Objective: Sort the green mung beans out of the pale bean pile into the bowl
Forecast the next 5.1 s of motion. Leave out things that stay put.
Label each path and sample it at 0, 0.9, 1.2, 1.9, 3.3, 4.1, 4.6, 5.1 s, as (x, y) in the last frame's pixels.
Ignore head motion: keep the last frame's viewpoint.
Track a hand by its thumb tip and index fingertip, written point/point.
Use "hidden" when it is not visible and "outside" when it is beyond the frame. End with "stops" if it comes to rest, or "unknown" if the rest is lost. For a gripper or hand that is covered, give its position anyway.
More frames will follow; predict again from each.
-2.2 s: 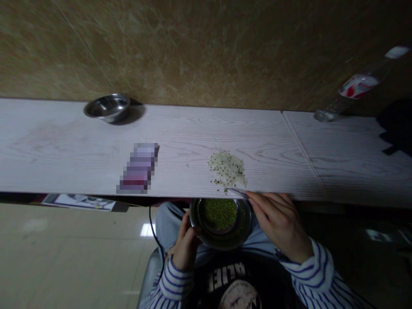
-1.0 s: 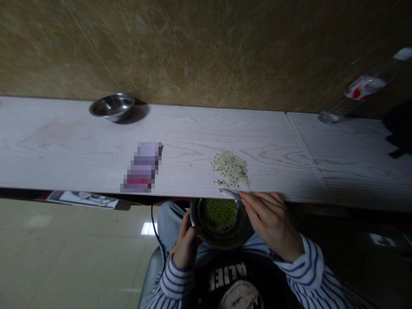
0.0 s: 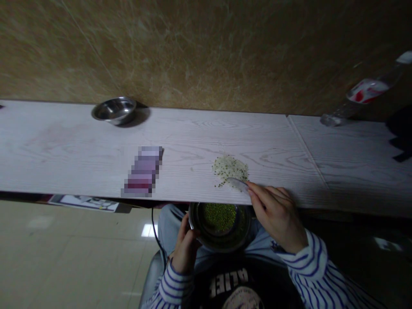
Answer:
clear plastic scraper: (238, 185) (225, 188) (231, 188) (238, 187) (235, 188) (233, 185) (230, 186) (219, 191)
right hand: (251, 192)/(243, 184) (239, 194)/(230, 188) (244, 194)/(236, 187) (250, 194)/(244, 186) (246, 195)/(240, 187) (245, 191)/(239, 183) (242, 192)/(235, 185) (232, 195)/(223, 189)

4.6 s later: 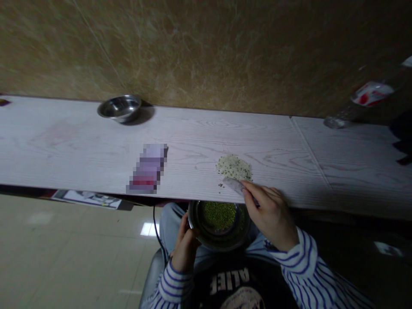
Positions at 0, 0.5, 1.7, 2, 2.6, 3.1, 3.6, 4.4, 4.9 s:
steel bowl of green mung beans: (219, 223) hidden (227, 231) stops
clear plastic scraper: (234, 185) (223, 189) (262, 196) (253, 193) (240, 178) (248, 165) (243, 162) (234, 174) (244, 183)
right hand: (246, 191)/(239, 184) (236, 194)/(228, 187) (280, 201)/(270, 195) (268, 190)/(258, 191) (251, 172)/(242, 173) (260, 166)/(252, 161) (254, 162)/(246, 157) (245, 174)/(234, 171) (258, 183)/(249, 178)

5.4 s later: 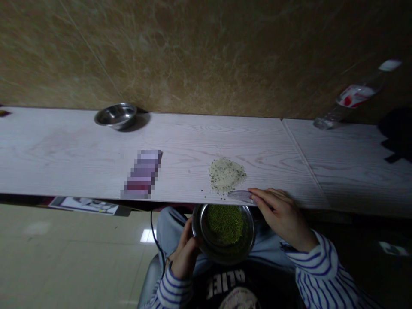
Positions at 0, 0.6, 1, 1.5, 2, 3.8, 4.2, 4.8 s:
steel bowl of green mung beans: (223, 231) (222, 230) (218, 229) (209, 226) (204, 225) (223, 240) (220, 232) (220, 230)
clear plastic scraper: (241, 196) (226, 195) (216, 194) (218, 191) (205, 201) (253, 190) (244, 190) (228, 191)
left hand: (200, 234)/(196, 215) (197, 235)/(194, 214) (194, 234)/(191, 214) (188, 234)/(185, 214) (183, 233)/(179, 214) (198, 238)/(196, 223) (197, 233)/(194, 219) (198, 231)/(194, 217)
right hand: (254, 196)/(246, 192) (239, 196)/(231, 192) (229, 194)/(221, 189) (229, 193)/(223, 186) (218, 201)/(209, 197) (265, 194)/(258, 187) (257, 193)/(250, 187) (242, 200)/(234, 190)

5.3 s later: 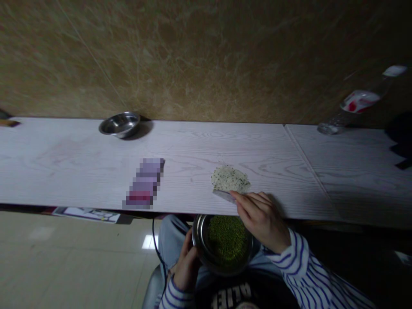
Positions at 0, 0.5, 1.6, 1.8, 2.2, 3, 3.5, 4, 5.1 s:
clear plastic scraper: (225, 196) (228, 188) (248, 194) (261, 195) (263, 201) (255, 203) (253, 204) (245, 209) (239, 206)
right hand: (239, 201)/(228, 194) (243, 192)/(231, 183) (266, 201)/(254, 192) (277, 203)/(266, 193) (279, 208)/(268, 198) (273, 210)/(262, 200) (269, 209)/(259, 201) (263, 214)/(252, 207) (256, 212)/(246, 203)

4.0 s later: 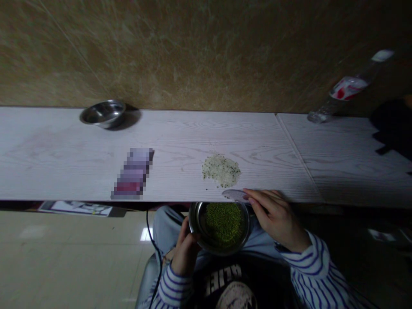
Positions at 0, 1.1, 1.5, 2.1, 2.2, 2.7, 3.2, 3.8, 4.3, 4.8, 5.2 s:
steel bowl of green mung beans: (220, 226) (218, 225) (216, 225) (200, 224) (200, 224) (213, 225) (221, 225) (221, 226) stops
clear plastic scraper: (235, 195) (228, 193) (225, 192) (210, 201) (212, 200) (227, 183) (233, 174) (231, 181) (233, 185) (235, 187) (242, 191)
left hand: (198, 231)/(196, 214) (196, 232)/(193, 214) (195, 232)/(191, 213) (180, 231)/(177, 212) (180, 231)/(178, 213) (192, 229)/(189, 211) (199, 228)/(196, 211) (199, 230)/(197, 211) (200, 230)/(198, 211) stops
right hand: (252, 199)/(242, 192) (245, 197)/(235, 189) (240, 197)/(228, 189) (226, 202)/(214, 196) (229, 203)/(217, 196) (241, 185)/(231, 178) (249, 178)/(239, 171) (248, 184)/(237, 178) (249, 188)/(239, 181) (251, 192)/(240, 183) (258, 195)/(248, 186)

